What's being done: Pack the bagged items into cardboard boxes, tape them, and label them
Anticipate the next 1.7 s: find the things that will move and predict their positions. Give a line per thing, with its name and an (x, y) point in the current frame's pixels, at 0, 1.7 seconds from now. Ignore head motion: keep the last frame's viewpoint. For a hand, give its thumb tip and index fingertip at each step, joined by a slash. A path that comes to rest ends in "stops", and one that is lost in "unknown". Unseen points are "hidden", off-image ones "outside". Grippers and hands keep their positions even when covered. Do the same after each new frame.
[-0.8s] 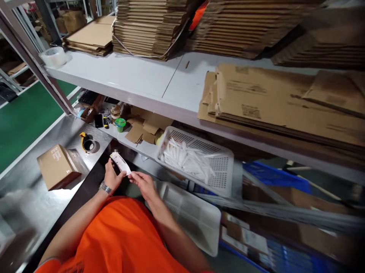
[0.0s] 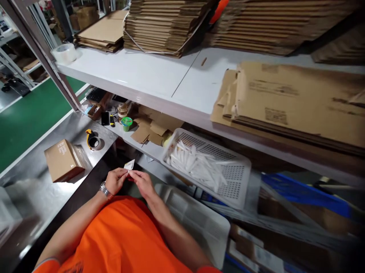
white shipping label: (129, 166) (104, 172)
left hand: (130, 173)/(132, 176) (103, 175)/(104, 176)
right hand: (129, 171)/(126, 173) (97, 172)/(98, 174)

